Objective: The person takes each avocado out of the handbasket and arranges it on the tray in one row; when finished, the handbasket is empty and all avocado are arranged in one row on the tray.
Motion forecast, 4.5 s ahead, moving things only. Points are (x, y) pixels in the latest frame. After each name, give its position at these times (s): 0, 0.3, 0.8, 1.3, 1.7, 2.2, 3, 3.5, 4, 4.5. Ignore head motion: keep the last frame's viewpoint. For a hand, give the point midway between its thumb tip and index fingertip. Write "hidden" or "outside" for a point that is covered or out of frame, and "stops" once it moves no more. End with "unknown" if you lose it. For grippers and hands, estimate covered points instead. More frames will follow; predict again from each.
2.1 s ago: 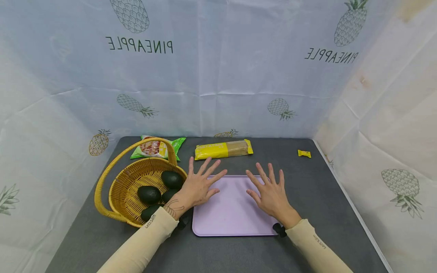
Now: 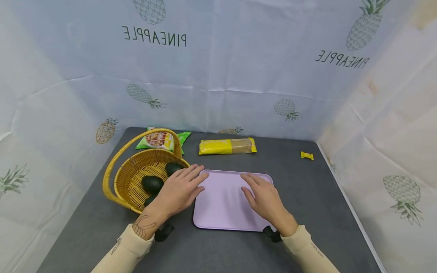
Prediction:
left hand: (205, 183) (185, 174) (123, 151) (104, 161) (108, 163) stops
right hand: (242, 184) (236, 184) (224, 181) (210, 178) (192, 175) (173, 167) (164, 170) (165, 175) stops

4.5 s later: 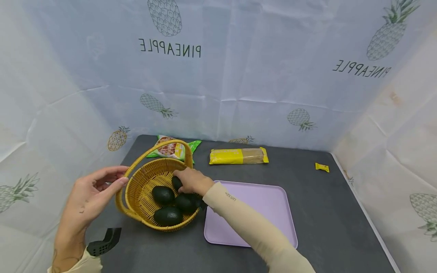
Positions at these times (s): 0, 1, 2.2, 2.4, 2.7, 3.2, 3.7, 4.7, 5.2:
dark green avocado: (178, 183) (175, 182) (191, 172) (197, 169) (206, 168) (222, 172) (229, 184) (221, 200) (218, 203)
right hand: (173, 185) (171, 185) (185, 171) (191, 167) (201, 165) (217, 168) (225, 180) (217, 198) (214, 199)

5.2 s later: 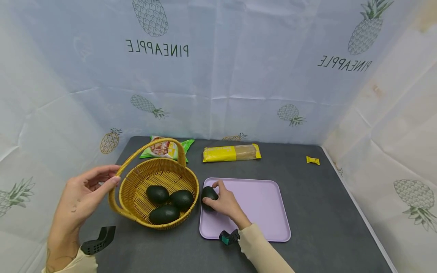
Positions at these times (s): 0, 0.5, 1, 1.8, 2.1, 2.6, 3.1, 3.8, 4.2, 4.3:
right hand: (207, 196) (207, 195) (207, 196) (206, 176) (195, 173) (176, 182) (173, 196) (172, 202) stops

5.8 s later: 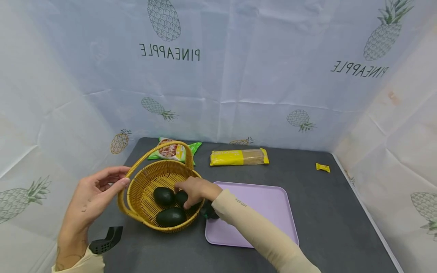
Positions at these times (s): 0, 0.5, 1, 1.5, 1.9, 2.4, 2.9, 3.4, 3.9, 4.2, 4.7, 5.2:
dark green avocado: (184, 199) (184, 192) (189, 185) (202, 180) (215, 179) (229, 184) (235, 194) (234, 205) (234, 209) stops
right hand: (177, 202) (177, 195) (183, 186) (196, 179) (210, 178) (225, 183) (232, 192) (231, 202) (231, 207) stops

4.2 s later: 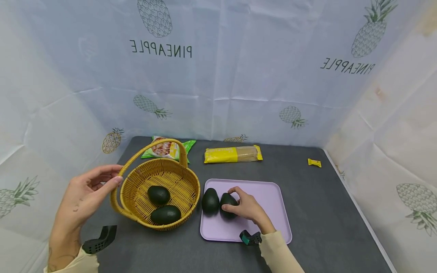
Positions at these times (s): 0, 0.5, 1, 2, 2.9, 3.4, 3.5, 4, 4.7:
right hand: (225, 203) (226, 204) (227, 204) (221, 188) (185, 181) (175, 182) (173, 183) (165, 181) (156, 185)

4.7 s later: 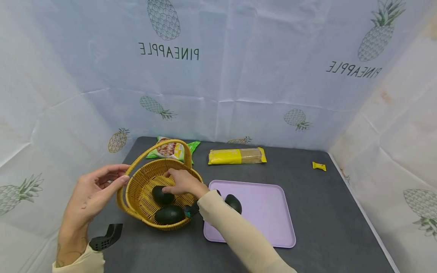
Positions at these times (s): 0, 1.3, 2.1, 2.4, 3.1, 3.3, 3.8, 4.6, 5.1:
dark green avocado: (163, 196) (159, 193) (158, 194) (159, 193) (163, 190) (165, 189) (172, 183) (190, 178) (206, 174)
right hand: (161, 185) (154, 195) (154, 195) (154, 197) (157, 192) (159, 189) (165, 182) (185, 175) (202, 171)

